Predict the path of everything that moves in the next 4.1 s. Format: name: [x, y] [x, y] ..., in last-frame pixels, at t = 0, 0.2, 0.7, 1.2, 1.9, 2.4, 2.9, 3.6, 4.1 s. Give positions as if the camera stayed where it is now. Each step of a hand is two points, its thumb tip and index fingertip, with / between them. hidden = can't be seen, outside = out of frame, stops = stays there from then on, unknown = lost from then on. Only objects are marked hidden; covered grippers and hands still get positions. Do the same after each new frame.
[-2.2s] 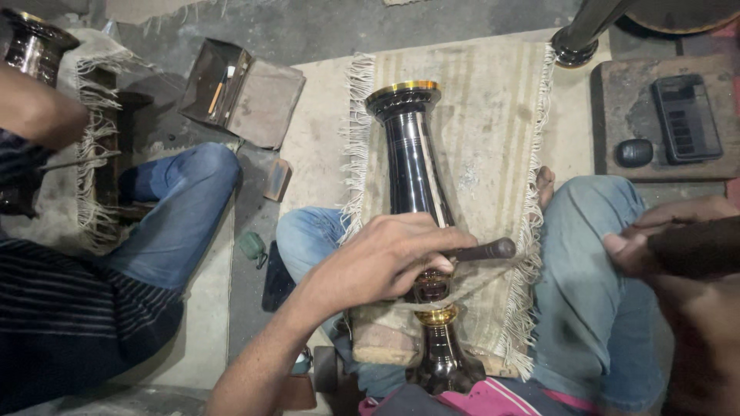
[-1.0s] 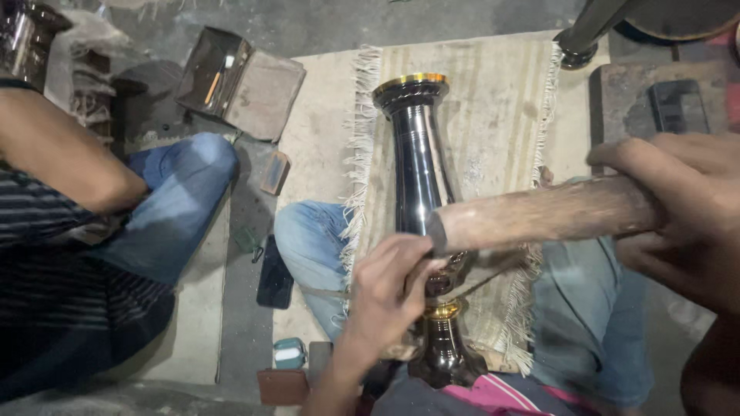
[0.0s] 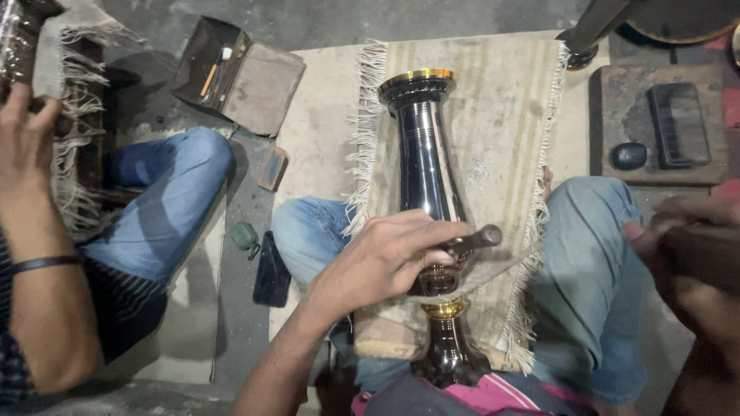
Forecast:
wooden mallet stick: [705, 252] [671, 233] [614, 233] [457, 238] [571, 240] [635, 275] [676, 218] [517, 207] [440, 231]
metal engraving chisel: [468, 243] [475, 247] [461, 255] [457, 259] [450, 266] [471, 273] [464, 250] hidden hidden
left hand: [448, 263]/[475, 234] [450, 263]/[471, 235] [439, 264]/[454, 242] [425, 268]/[427, 253] [428, 272]/[448, 245] [438, 277]/[461, 253] [438, 260]/[458, 237] [417, 261]/[428, 251] [417, 268]/[411, 256]
right hand: [637, 243]/[655, 211] [637, 241]/[663, 209] [603, 238]/[596, 207] [550, 244]/[515, 172] [604, 238]/[601, 179] [643, 267]/[639, 193] [649, 213]/[658, 185] [583, 221]/[548, 165] [554, 232]/[503, 158]

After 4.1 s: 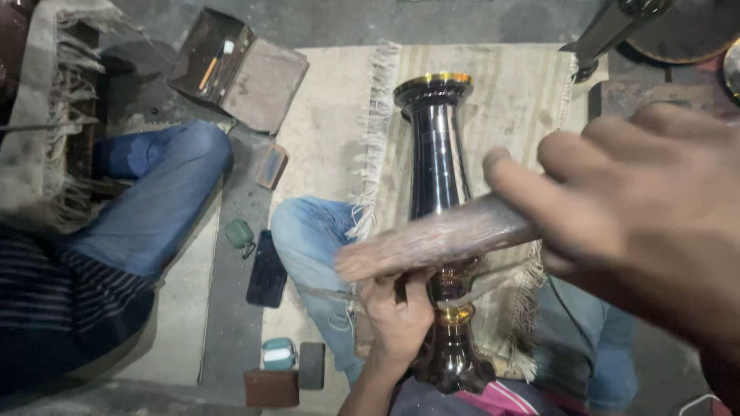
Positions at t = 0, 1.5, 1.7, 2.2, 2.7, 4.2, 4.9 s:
wooden mallet stick: [445, 238] [582, 206] [670, 196] [491, 227] [386, 238] [473, 195] [596, 185]
metal engraving chisel: hidden [444, 252] [444, 259] hidden hidden [412, 257] [471, 225]
left hand: [414, 274]/[410, 262] [428, 262]/[443, 241] [425, 265]/[445, 247] [416, 264]/[428, 247] [410, 265]/[416, 257] [428, 262]/[413, 246] [457, 252]/[463, 221]
right hand: [558, 243]/[512, 167] [643, 223]/[635, 157] [626, 236]/[608, 166] [582, 221]/[546, 153] [488, 206]/[451, 148] [537, 215]/[481, 120] [613, 233]/[631, 165]

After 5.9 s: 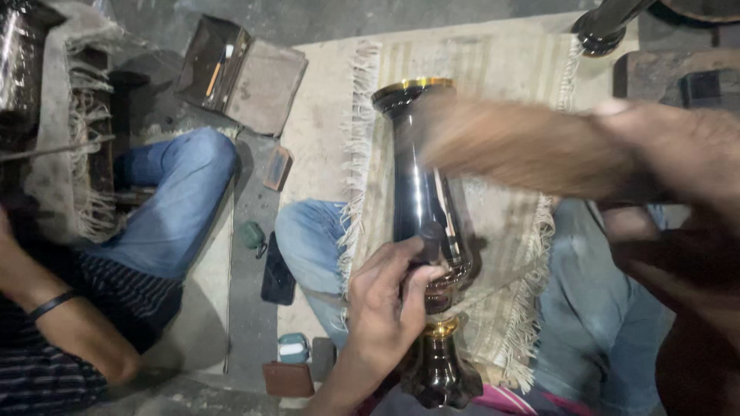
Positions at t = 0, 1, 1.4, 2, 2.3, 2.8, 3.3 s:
wooden mallet stick: [538, 153] [443, 217] [457, 186] [582, 173] [558, 205] [478, 173] [440, 208]
metal engraving chisel: [428, 245] [405, 268] [416, 255] [457, 233] [466, 243] [426, 253] [410, 265]
left hand: [434, 266]/[424, 242] [424, 264]/[408, 245] [428, 266]/[419, 244] [438, 260]/[446, 230] [441, 268]/[456, 238] [426, 274]/[427, 257] [421, 275]/[420, 267]
right hand: [623, 214]/[613, 142] [558, 208]/[497, 153] [616, 215]/[536, 164] [674, 214]/[660, 162] [627, 224]/[624, 177] [562, 208]/[526, 122] [563, 218]/[510, 171]

